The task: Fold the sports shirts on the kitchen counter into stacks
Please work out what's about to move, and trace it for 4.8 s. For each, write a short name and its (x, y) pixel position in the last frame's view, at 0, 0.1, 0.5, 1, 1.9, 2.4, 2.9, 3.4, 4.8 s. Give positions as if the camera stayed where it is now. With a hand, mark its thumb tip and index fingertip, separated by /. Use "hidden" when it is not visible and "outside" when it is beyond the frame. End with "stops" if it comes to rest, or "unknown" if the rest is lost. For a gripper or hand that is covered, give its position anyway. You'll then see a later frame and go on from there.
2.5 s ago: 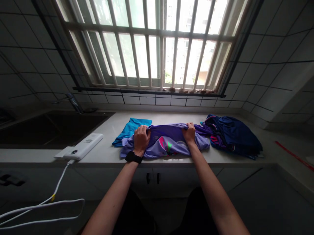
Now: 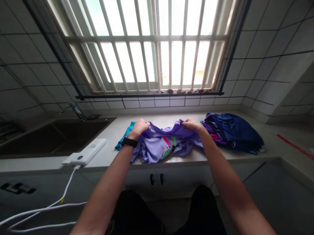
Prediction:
lavender printed sports shirt: (166, 143) (166, 141) (165, 139) (166, 139) (166, 151) (163, 147) (166, 146) (166, 148) (164, 151)
left hand: (149, 123)/(148, 129) (152, 122)/(150, 122) (154, 137)/(156, 132) (155, 137)/(156, 138) (153, 134)/(149, 131) (141, 115)/(139, 116) (146, 116)/(144, 109) (135, 153)/(133, 156) (139, 148)/(140, 151)
right hand: (181, 124)/(181, 126) (181, 121)/(179, 117) (177, 140)/(175, 141) (178, 145)/(178, 131) (177, 134)/(178, 128) (182, 116)/(184, 118) (187, 114)/(187, 112) (174, 136)/(172, 133) (173, 133)/(172, 130)

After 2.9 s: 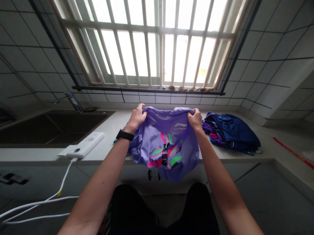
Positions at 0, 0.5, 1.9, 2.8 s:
lavender printed sports shirt: (166, 143) (166, 146) (164, 148) (163, 149)
left hand: (147, 112)/(145, 105) (134, 149)/(132, 151) (139, 144)/(139, 147) (129, 128)/(125, 124)
right hand: (189, 112)/(189, 111) (173, 134)/(172, 131) (173, 131)/(172, 127) (173, 131)/(173, 129)

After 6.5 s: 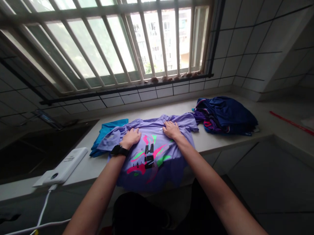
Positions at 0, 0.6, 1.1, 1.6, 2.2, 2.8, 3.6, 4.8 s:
left hand: (139, 132)/(137, 131) (142, 131)/(143, 128) (142, 132)/(143, 129) (142, 132)/(142, 129) (142, 131)/(142, 129) (139, 132)/(139, 131) stops
right hand: (163, 128)/(162, 124) (164, 125)/(160, 122) (186, 121)/(187, 120) unknown

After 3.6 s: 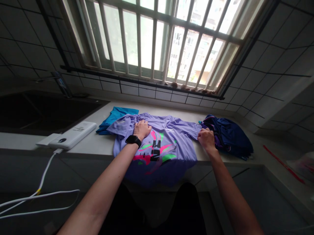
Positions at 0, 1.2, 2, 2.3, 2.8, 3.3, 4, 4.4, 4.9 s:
left hand: (148, 126)/(147, 125) (149, 126)/(148, 124) (149, 126)/(148, 124) (149, 126)/(148, 123) (149, 126)/(148, 124) (149, 126)/(148, 124) (149, 125)/(149, 121) (150, 124)/(150, 122) (126, 155)/(124, 157)

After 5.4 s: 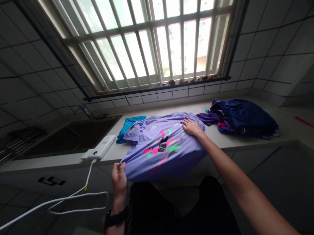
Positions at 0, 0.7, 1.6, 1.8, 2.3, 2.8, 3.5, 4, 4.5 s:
lavender printed sports shirt: (163, 143) (164, 144) (163, 142) (163, 144) (165, 145) (165, 146) (167, 143) (169, 149) (171, 140)
left hand: (125, 163)/(124, 167) (126, 125)/(126, 127) (149, 125)/(143, 122) (148, 125)/(145, 123) (150, 127)/(148, 120) (151, 127)/(151, 120) (144, 122)/(147, 117) (147, 147)/(152, 147) (154, 123)/(156, 122)
right hand: (182, 125)/(181, 121) (182, 125)/(180, 122) (185, 122)/(184, 122) (191, 120)/(190, 121) (188, 120)/(189, 115) (181, 119)/(182, 120) (185, 113)/(183, 112) (190, 127)/(188, 129) (185, 111)/(183, 113)

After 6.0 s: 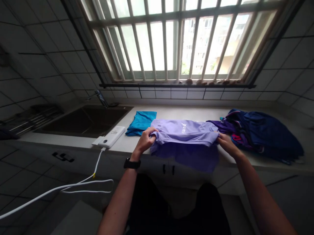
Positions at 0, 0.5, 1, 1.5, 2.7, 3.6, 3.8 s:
left hand: (155, 135)/(160, 135) (172, 145)/(170, 144) (174, 147)/(170, 149) (162, 134)/(162, 131) (164, 128)/(166, 126) (169, 159)/(173, 146) (162, 164)/(173, 149)
right hand: (211, 135)/(208, 138) (203, 135)/(202, 136) (205, 146)/(204, 150) (199, 129)/(198, 125) (197, 133)/(197, 133) (219, 164)/(202, 151) (219, 166)/(201, 152)

